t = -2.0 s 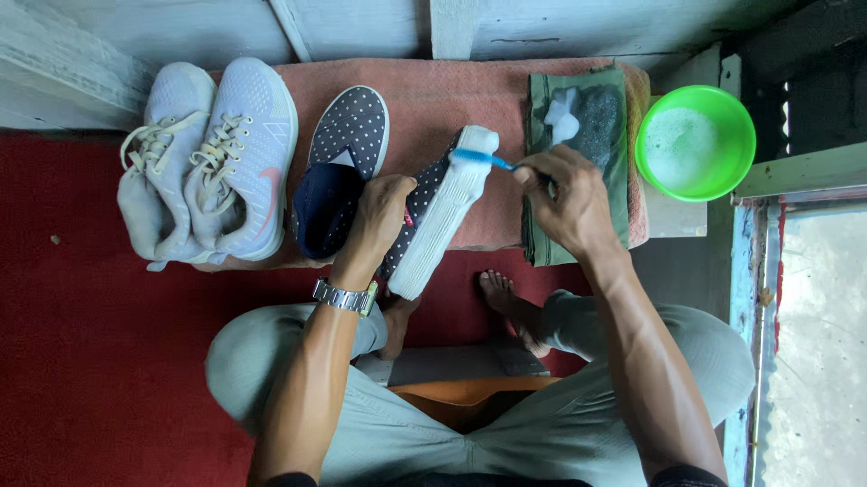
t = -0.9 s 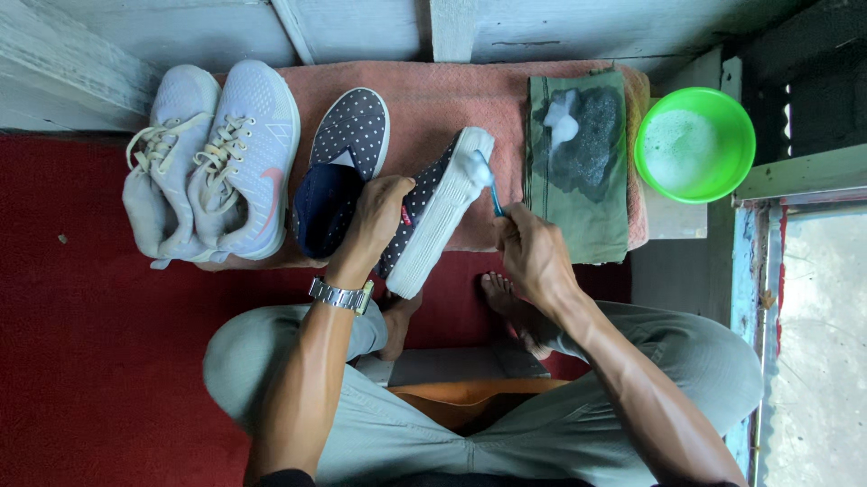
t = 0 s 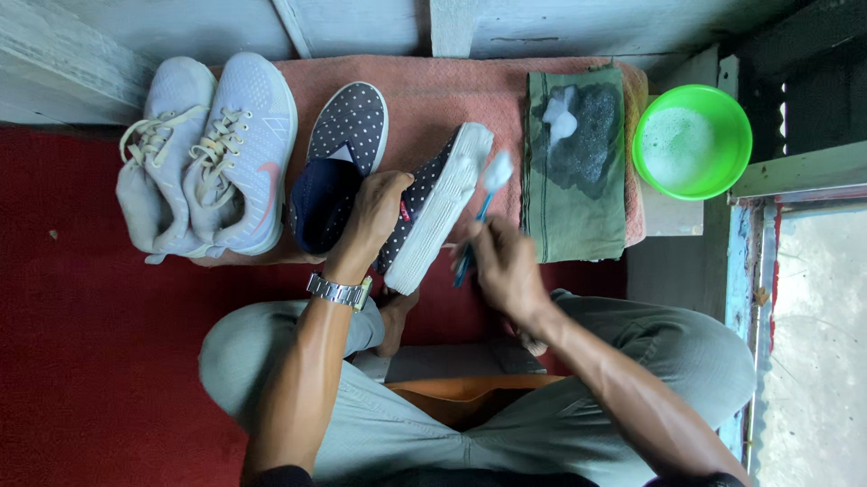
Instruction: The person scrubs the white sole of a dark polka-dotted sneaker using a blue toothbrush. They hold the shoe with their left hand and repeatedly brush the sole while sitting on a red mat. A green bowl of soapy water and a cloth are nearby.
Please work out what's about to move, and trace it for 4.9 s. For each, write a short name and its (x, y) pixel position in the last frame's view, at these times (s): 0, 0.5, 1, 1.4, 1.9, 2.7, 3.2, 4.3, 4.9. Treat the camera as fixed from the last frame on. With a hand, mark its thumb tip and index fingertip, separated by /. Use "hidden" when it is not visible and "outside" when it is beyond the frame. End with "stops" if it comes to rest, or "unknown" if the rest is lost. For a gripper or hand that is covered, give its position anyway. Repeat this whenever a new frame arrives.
blue toothbrush: (480, 218) (471, 231) (485, 196) (509, 167) (520, 163) (519, 159) (508, 168) (525, 146) (533, 149)
right hand: (460, 222)/(455, 245) (465, 248)/(460, 262) (490, 213)/(491, 217) (523, 185)/(522, 177) (531, 172)/(535, 174) (539, 170)/(534, 169) (536, 173)/(522, 177) (539, 159)/(535, 159) (543, 168)/(533, 181)

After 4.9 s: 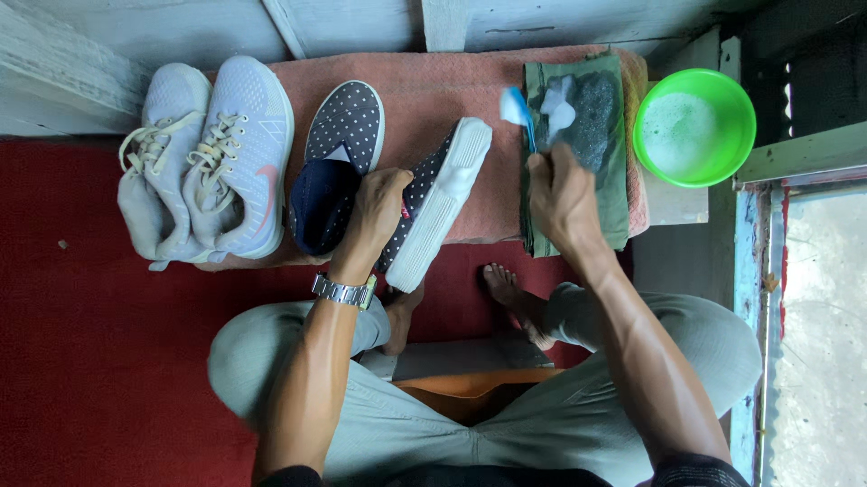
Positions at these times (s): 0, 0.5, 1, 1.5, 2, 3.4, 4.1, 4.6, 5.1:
dark polka-dotted sneaker: (433, 203) (434, 203) (432, 203) (433, 202) (434, 202) (433, 205) (433, 201) (443, 193) (450, 175)
blue toothbrush: (531, 139) (481, 206) (501, 192) (509, 158) (508, 165) (506, 169) (513, 164) (529, 152) (519, 163)
left hand: (409, 172)/(403, 200) (409, 171)/(403, 199) (409, 172)/(404, 200) (410, 174)/(406, 201) (412, 172)/(407, 200) (411, 174)/(410, 201) (409, 169)/(413, 193) (421, 171)/(428, 195) (441, 147)/(450, 160)
right hand: (542, 158)/(533, 172) (473, 213)/(466, 228) (504, 222)/(506, 222) (522, 173)/(522, 172) (524, 179)/(524, 178) (522, 175)/(516, 172) (529, 178)/(524, 170) (537, 165)/(543, 159) (537, 172)/(536, 164)

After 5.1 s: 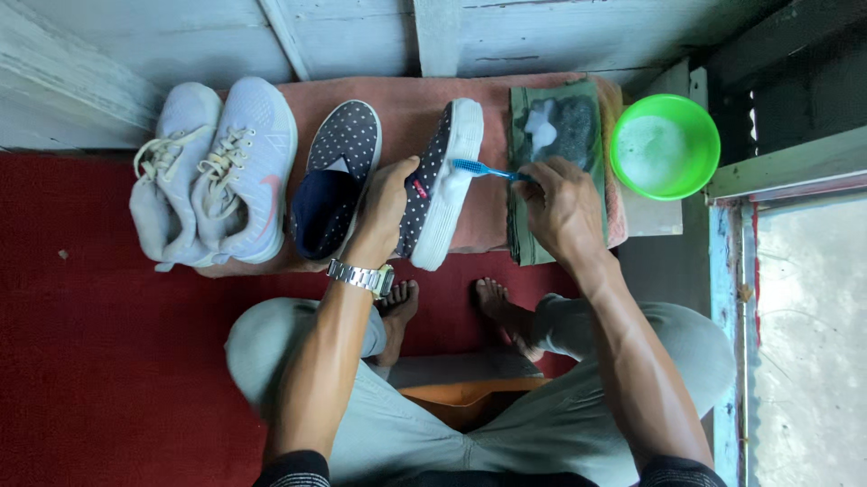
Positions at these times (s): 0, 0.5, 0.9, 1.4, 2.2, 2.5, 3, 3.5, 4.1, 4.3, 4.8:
blue toothbrush: (504, 174) (489, 186) (494, 183) (481, 203) (482, 192) (477, 202) (478, 205) (471, 221) (474, 212) (479, 201) (473, 221)
left hand: (431, 158)/(440, 171) (405, 161)/(410, 180) (408, 162)/(412, 187) (407, 167)/(410, 190) (409, 167)/(410, 188) (409, 167)/(410, 191) (409, 165)/(412, 186) stops
right hand: (520, 182)/(519, 176) (516, 199)/(501, 189) (521, 194)/(506, 187) (509, 213)/(492, 202) (511, 202)/(495, 202) (506, 218)/(491, 201) (507, 220)/(491, 206) (498, 235)/(484, 223) (499, 230)/(489, 219) (509, 219)/(496, 213) (505, 233)/(486, 224)

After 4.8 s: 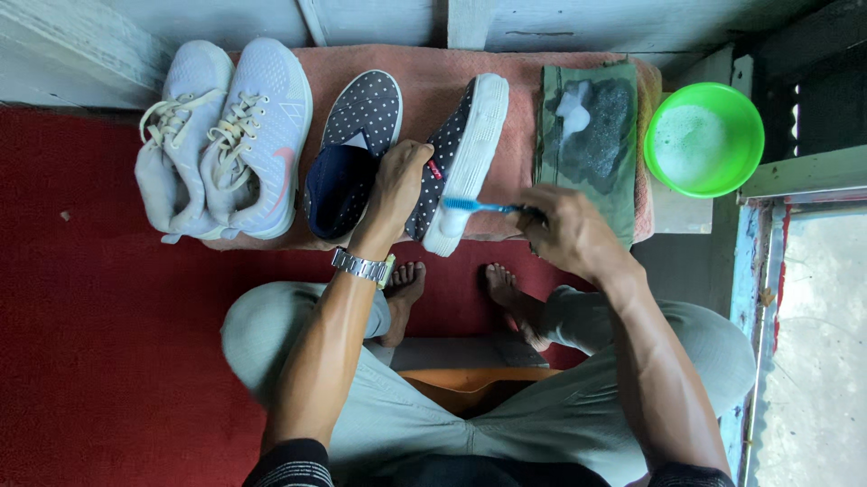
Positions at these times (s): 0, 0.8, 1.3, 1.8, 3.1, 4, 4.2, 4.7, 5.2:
blue toothbrush: (497, 208) (493, 217) (499, 208) (495, 212) (490, 216) (476, 241) (499, 214) (500, 198) (505, 189)
right hand: (530, 223)/(510, 212) (526, 238)/(502, 220) (524, 223)/(506, 206) (530, 237)/(506, 213) (520, 244)/(504, 224) (516, 252)/(488, 238) (532, 238)/(515, 214) (532, 220)/(517, 201) (528, 203)/(529, 200)

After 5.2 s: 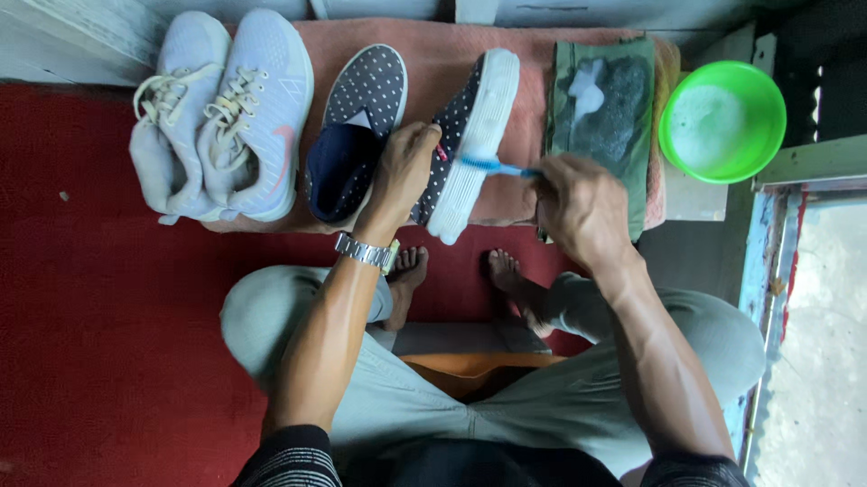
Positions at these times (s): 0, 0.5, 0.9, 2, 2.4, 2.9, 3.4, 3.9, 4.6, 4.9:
dark polka-dotted sneaker: (465, 145) (463, 143) (465, 145) (464, 133) (481, 148) (468, 131) (457, 127) stops
blue toothbrush: (513, 170) (505, 181) (518, 172) (562, 118) (532, 141) (499, 175) (490, 194) (497, 201) (515, 182) (503, 206)
left hand: (435, 131)/(438, 155) (433, 126)/(432, 156) (435, 127)/(434, 157) (428, 115)/(436, 148) (463, 92)/(472, 122) (432, 81)/(438, 110) (422, 82)/(443, 95) (429, 71)/(446, 106) (441, 80)/(454, 112) (432, 78)/(457, 99)
right hand: (537, 185)/(538, 183) (533, 203)/(525, 189) (541, 205)/(525, 190) (576, 140)/(560, 150) (532, 155)/(511, 178) (505, 188)/(494, 213) (491, 208)/(482, 225) (500, 217)/(495, 222) (544, 186)/(545, 186) (532, 211)/(532, 209)

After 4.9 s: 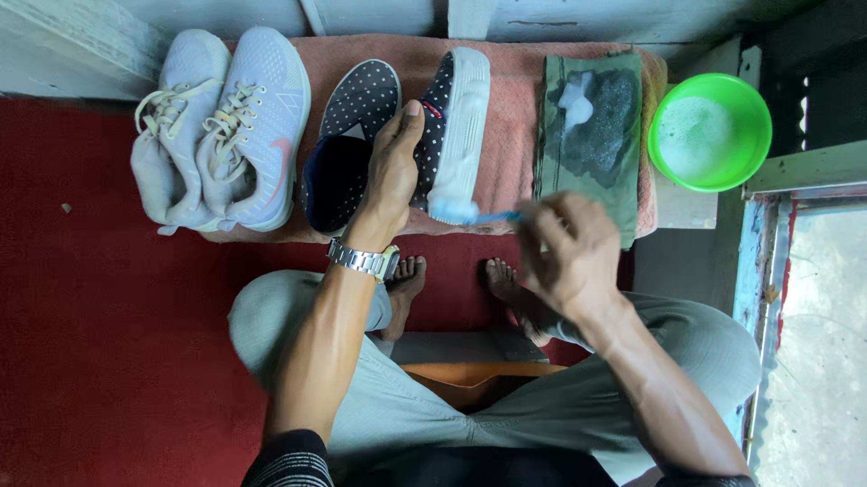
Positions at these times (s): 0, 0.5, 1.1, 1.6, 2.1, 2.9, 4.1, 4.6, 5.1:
dark polka-dotted sneaker: (448, 134) (457, 137) (466, 157) (461, 163) (461, 166) (461, 174) stops
blue toothbrush: (494, 216) (498, 199) (504, 185) (507, 175) (517, 166) (549, 140) (517, 175) (510, 182) (524, 159)
left hand: (423, 93)/(448, 112) (432, 104)/(449, 105) (439, 126)/(463, 153) (422, 128)/(442, 162) (442, 138)/(440, 167) (444, 144)/(438, 169) stops
right hand: (522, 221)/(523, 218) (528, 213)/(526, 205) (524, 201)/(523, 194) (530, 194)/(529, 189) (544, 184)/(531, 178) (573, 164)/(562, 162) (547, 202)/(538, 193) (532, 200)/(527, 194) (544, 182)/(535, 171)

